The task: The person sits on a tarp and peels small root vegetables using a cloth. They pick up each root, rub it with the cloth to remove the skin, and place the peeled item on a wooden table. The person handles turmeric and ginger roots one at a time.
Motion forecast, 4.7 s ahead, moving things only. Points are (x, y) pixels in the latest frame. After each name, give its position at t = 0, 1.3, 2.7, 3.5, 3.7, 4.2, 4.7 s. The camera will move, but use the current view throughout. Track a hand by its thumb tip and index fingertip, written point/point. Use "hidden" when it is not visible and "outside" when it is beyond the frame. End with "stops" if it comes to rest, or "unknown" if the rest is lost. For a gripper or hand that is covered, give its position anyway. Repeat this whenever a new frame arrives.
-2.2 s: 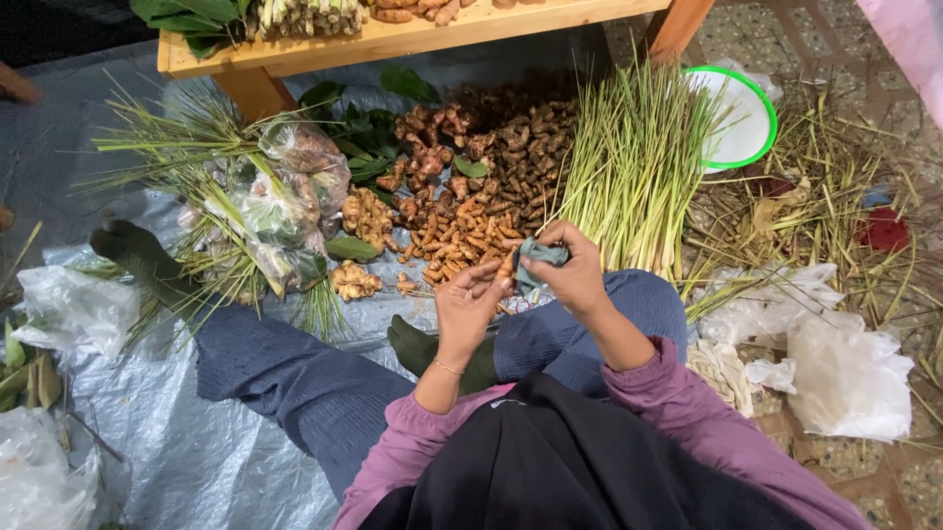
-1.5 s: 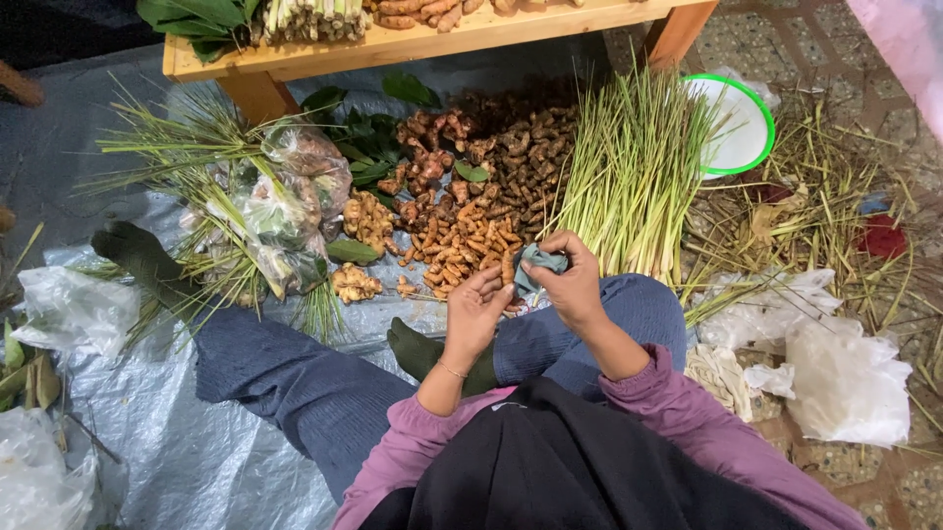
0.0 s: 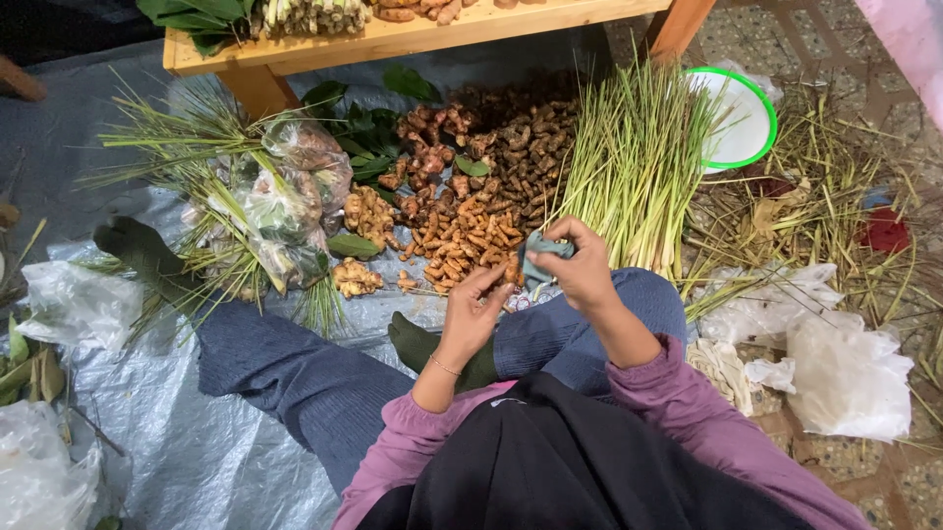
blue-grey cloth: (544, 253) (528, 264) (531, 267) (550, 252) (530, 270) (539, 266) (537, 271)
left hand: (507, 286)/(506, 262) (499, 275)/(513, 279) (505, 282)/(489, 268) (506, 280)/(495, 279) (506, 279)/(492, 277) (507, 279)/(499, 259) (504, 279)/(506, 260)
right hand: (524, 259)/(544, 246) (513, 267)/(534, 249) (516, 272)/(531, 251) (528, 255)/(544, 239) (510, 282)/(528, 261) (515, 272)/(535, 256) (516, 277)/(535, 256)

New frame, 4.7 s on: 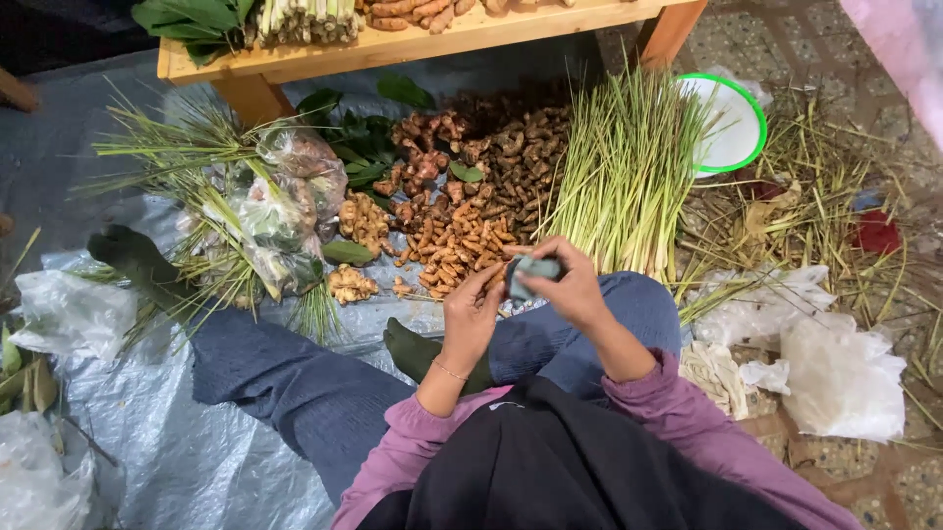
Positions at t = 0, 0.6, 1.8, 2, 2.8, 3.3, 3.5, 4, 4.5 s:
blue-grey cloth: (530, 274) (523, 277) (517, 280) (537, 255) (537, 258) (536, 260) (524, 273) (513, 284) (511, 278)
left hand: (498, 282)/(500, 263) (489, 274)/(492, 256) (492, 275)/(507, 273) (495, 279)/(508, 273) (494, 278)/(507, 274) (491, 276)/(513, 279) (499, 281)/(515, 274) (485, 270)/(504, 276) (482, 271)/(495, 268)
right hand: (509, 279)/(528, 259) (506, 285)/(523, 267) (501, 284)/(514, 268) (520, 256)/(538, 241) (526, 258)/(545, 245) (527, 259)/(543, 251) (513, 275)/(533, 257) (500, 288)/(514, 267) (497, 283)/(511, 264)

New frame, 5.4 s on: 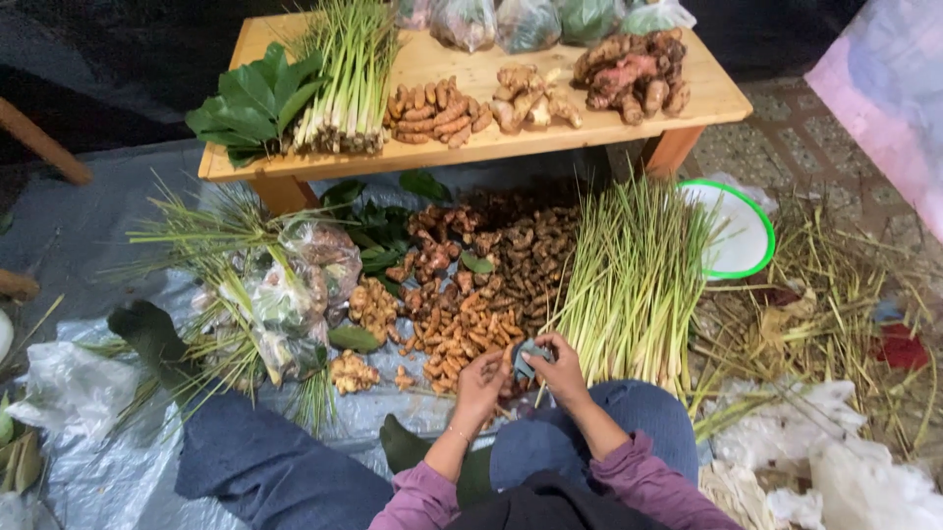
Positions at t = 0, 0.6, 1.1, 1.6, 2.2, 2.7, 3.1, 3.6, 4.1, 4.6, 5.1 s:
blue-grey cloth: (532, 356) (530, 351) (527, 349) (523, 353) (519, 363) (517, 362) (521, 358) (520, 357) (520, 355) (515, 361) (462, 395)
large pale ginger root: (371, 305) (371, 305) (371, 305) (371, 305) (371, 305) (371, 305) (371, 305) (373, 303) (376, 337) (410, 350) (452, 351)
knobbly yellow ginger cluster: (352, 372) (352, 372) (352, 372) (352, 372) (353, 365) (373, 365) (368, 381) stops
left hand: (507, 364)/(502, 352) (455, 110)/(445, 97) (456, 108)/(447, 89) (456, 346)/(452, 340) (369, 373)/(335, 376) (389, 372)/(357, 373) (391, 311)/(360, 297) (370, 317)/(356, 294) (381, 349)/(356, 347) (418, 371)/(399, 343) (440, 371)/(441, 356)
right hand: (521, 354)/(534, 342) (522, 347)/(529, 343) (520, 345)/(526, 340) (514, 354)/(523, 339) (511, 359)/(519, 346) (510, 359)/(517, 347) (513, 358)/(522, 346) (513, 354)/(521, 344) (512, 356)/(521, 344) (508, 363)/(513, 346) (458, 402)/(448, 380)

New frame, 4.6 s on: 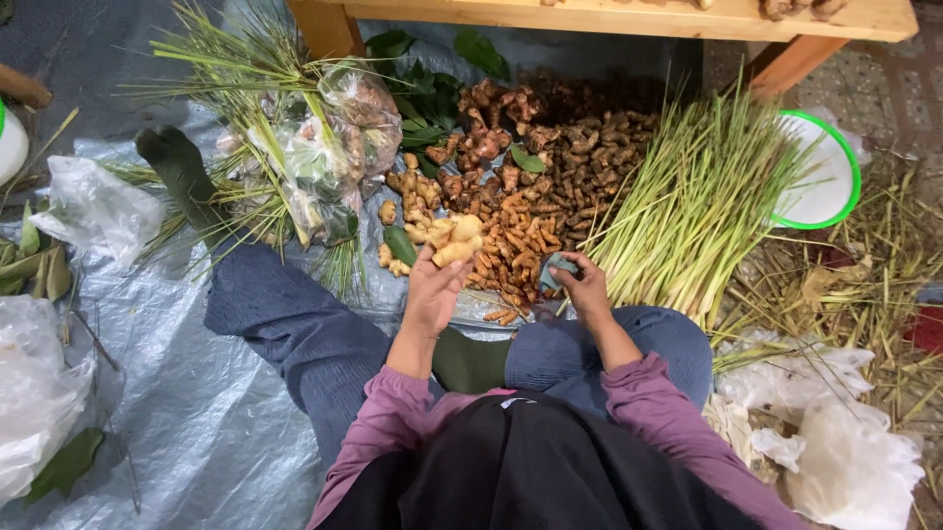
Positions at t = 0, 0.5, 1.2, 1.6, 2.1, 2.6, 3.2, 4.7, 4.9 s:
blue-grey cloth: (557, 271) (511, 294) (535, 292) (567, 278) (583, 269) (577, 284) (577, 283) (553, 322) (578, 293)
large pale ginger root: (454, 238) (499, 249) (513, 270) (526, 274) (534, 282) (526, 281) (519, 272) (527, 272) (528, 280)
left hand: (463, 261)/(446, 229) (487, 266)/(490, 252) (505, 288)/(509, 257) (510, 286)/(515, 257) (514, 292)/(520, 264) (502, 288)/(512, 262) (495, 292)/(497, 266) (513, 296)/(509, 271) (512, 296)/(508, 271)
right hand: (550, 271)/(558, 255) (504, 300)/(501, 277) (529, 293)/(534, 277) (570, 286)/(571, 259) (571, 266)/(574, 255) (562, 278)/(572, 270) (565, 285)/(576, 274) (538, 326)/(549, 305) (565, 296)/(575, 277)

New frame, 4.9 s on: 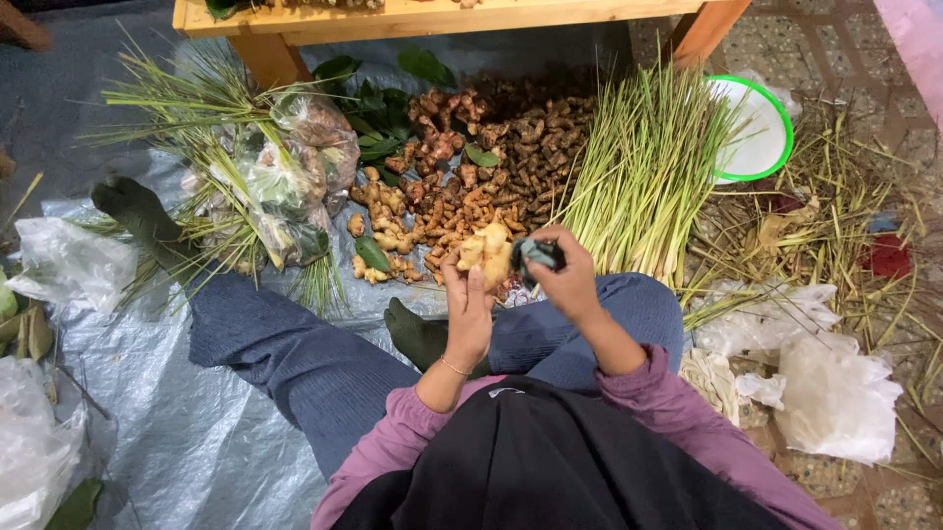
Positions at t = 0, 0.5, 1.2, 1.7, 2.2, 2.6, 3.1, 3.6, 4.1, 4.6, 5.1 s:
blue-grey cloth: (536, 258) (528, 268) (538, 237) (525, 263) (516, 268) (504, 276) (507, 293) (527, 269) (531, 253) (543, 254) (554, 244)
large pale ginger root: (488, 253) (490, 260) (496, 265) (491, 268) (488, 267) (489, 277) (495, 266) (490, 262) (482, 263) (494, 263) (519, 271)
left hand: (473, 269)/(466, 246) (473, 272)/(472, 249) (467, 268)/(473, 251) (475, 268)/(480, 249) (468, 268)/(484, 250) (470, 266)/(497, 254) (476, 266)/(499, 253) (470, 262)/(481, 245) (456, 266)/(464, 247) (469, 267)/(482, 248) (522, 298)/(501, 247)
right hand: (525, 263)/(531, 243) (513, 276)/(519, 254) (525, 246)/(529, 226) (514, 269)/(515, 248) (511, 281)/(506, 258) (489, 285)/(490, 264) (491, 297)/(492, 279) (518, 282)/(523, 261) (519, 257)/(527, 242) (527, 258)/(533, 240) (536, 250)/(551, 230)

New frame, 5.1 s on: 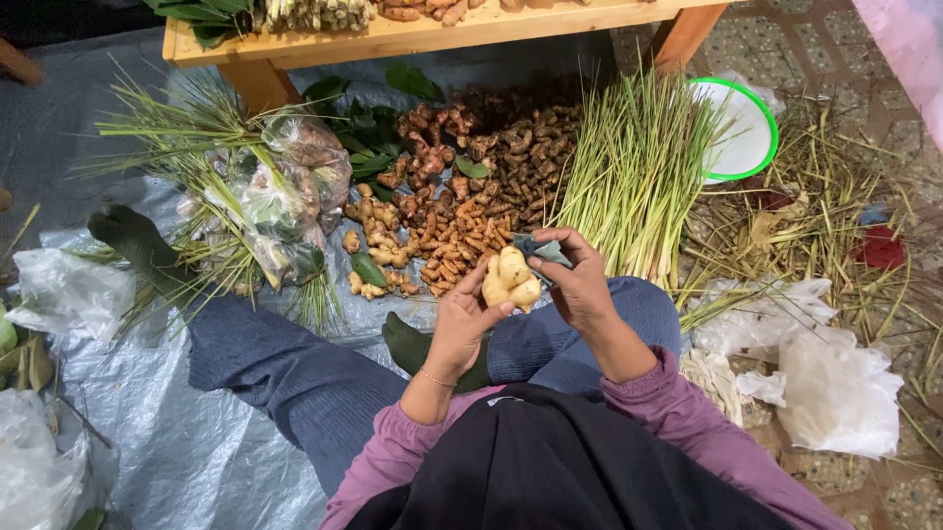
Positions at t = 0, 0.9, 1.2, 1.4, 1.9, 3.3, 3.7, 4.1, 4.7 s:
blue-grey cloth: (542, 252) (534, 255) (516, 293) (521, 284) (521, 292) (507, 306) (535, 264) (522, 290) (521, 289)
large pale ginger root: (510, 280) (494, 276) (484, 272) (486, 272) (490, 276) (496, 276) (498, 285) (490, 279) (490, 276)
left hand: (514, 307)/(491, 257) (506, 298)/(467, 257) (495, 294)/(462, 253) (499, 294)/(464, 253) (499, 299)/(471, 257) (511, 306)/(485, 259) (508, 296)/(485, 251) (512, 305)/(477, 246) (498, 303)/(486, 249)
right hand: (525, 258)/(538, 238) (525, 255)/(522, 240) (501, 295)/(501, 274) (505, 286)/(510, 270) (500, 295)/(505, 277) (493, 314)/(494, 292) (522, 265)/(533, 248) (506, 294)/(514, 281) (503, 292)/(515, 279)

